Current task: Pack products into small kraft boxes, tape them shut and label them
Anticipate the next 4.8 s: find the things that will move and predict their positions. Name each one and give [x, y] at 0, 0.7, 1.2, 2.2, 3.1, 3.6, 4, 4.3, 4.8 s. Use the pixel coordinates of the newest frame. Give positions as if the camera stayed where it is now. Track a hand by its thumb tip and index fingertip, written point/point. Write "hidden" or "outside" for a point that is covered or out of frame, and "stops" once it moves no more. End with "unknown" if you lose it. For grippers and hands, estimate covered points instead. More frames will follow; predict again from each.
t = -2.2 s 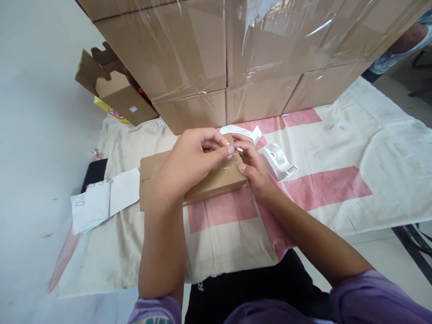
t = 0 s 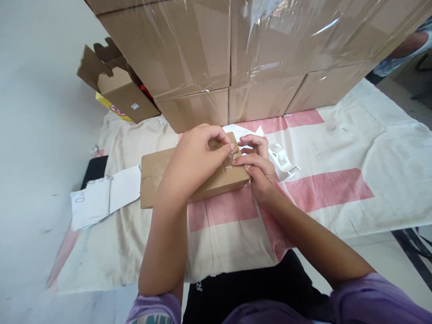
small taped kraft box: [194, 174] [193, 171] [177, 172] [166, 174] [160, 177] stops
white label sheet: [244, 131] [244, 131] [241, 138] [241, 137] [242, 109] [266, 132] [276, 135] [276, 134] [264, 135]
strip of clear tape: [232, 157] [230, 156] [218, 153] [218, 153] hidden hidden hidden hidden hidden
small blue-bordered label: hidden hidden hidden hidden [250, 129] [254, 152] hidden hidden hidden
left hand: [231, 145]/[233, 153] [229, 149]/[233, 135] [216, 146]/[221, 132] [209, 155]/[209, 135] [236, 132]/[233, 139] [237, 140]/[249, 134] [262, 173]/[255, 155] [261, 170]/[255, 161] [253, 163]/[239, 177]
right hand: [246, 163]/[232, 167] [246, 164]/[233, 166] [240, 157]/[240, 147] [232, 172]/[241, 154] [234, 185]/[237, 171] [240, 166]/[236, 166] [245, 167]/[247, 175] [248, 168]/[248, 178] [243, 168]/[243, 177]

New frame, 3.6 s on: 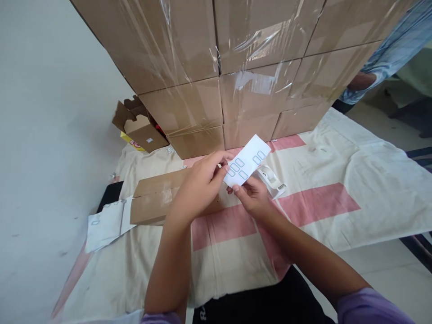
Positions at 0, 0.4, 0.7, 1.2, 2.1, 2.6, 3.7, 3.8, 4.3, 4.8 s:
white label sheet: [246, 161] [253, 162] [252, 162] [245, 162] [257, 171] [257, 168] [233, 157] [234, 158] [231, 165] [232, 163]
left hand: [227, 167]/[236, 162] [249, 190]/[243, 177] [248, 188]/[243, 181] [241, 183]/[232, 194] [239, 186]/[234, 196] [235, 185]/[233, 193] [218, 173]/[216, 188] [216, 172]/[214, 187] [208, 169]/[215, 176] [219, 177]/[227, 171]
right hand: [233, 186]/[231, 185] [237, 186]/[240, 193] [239, 187]/[239, 195] [235, 187]/[236, 195] [238, 190]/[243, 198] [238, 188]/[248, 198] [241, 176]/[240, 180] [243, 173]/[242, 174] [242, 170]/[240, 172] [237, 169]/[231, 190]

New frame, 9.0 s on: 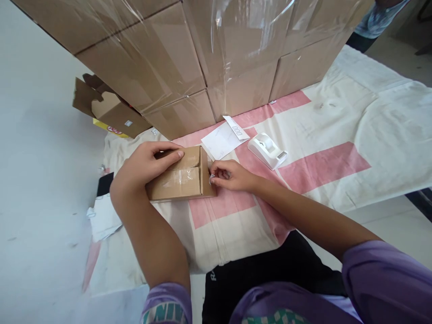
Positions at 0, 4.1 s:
small taped kraft box: [180, 176] [386, 57]
left hand: [184, 153]/[186, 153] [180, 145]/[185, 144]
right hand: [210, 181]/[215, 178] [375, 84]/outside

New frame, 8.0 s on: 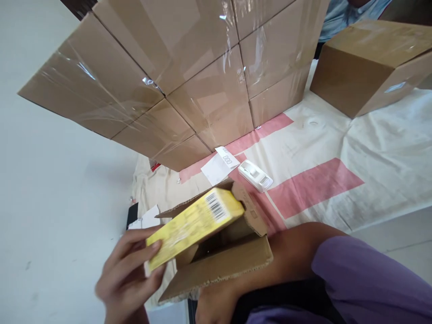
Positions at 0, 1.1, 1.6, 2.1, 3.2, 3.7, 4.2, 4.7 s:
kraft box with tabbed flaps: [216, 248] [222, 227] [220, 227] [219, 226] [218, 215] [208, 222] [202, 224] [209, 220]
yellow product carton: [194, 228] [219, 213] [223, 207] [221, 208] [223, 211] [211, 213] hidden hidden
left hand: [165, 255]/[166, 243] [211, 239]/[200, 232] [201, 221]/[213, 209] [203, 226]/[209, 211] unknown
right hand: outside [278, 223]/[257, 189] unknown

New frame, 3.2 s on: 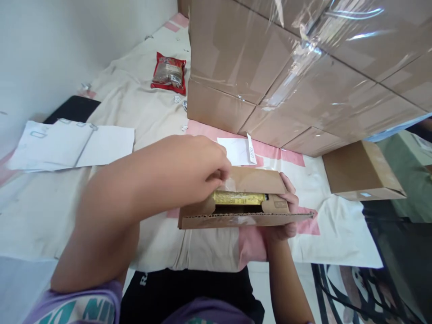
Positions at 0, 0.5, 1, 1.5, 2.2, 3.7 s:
kraft box with tabbed flaps: [240, 200] [241, 202] [232, 200] [234, 200] [213, 180] [196, 178]
yellow product carton: [239, 198] [237, 194] hidden hidden hidden [205, 170]

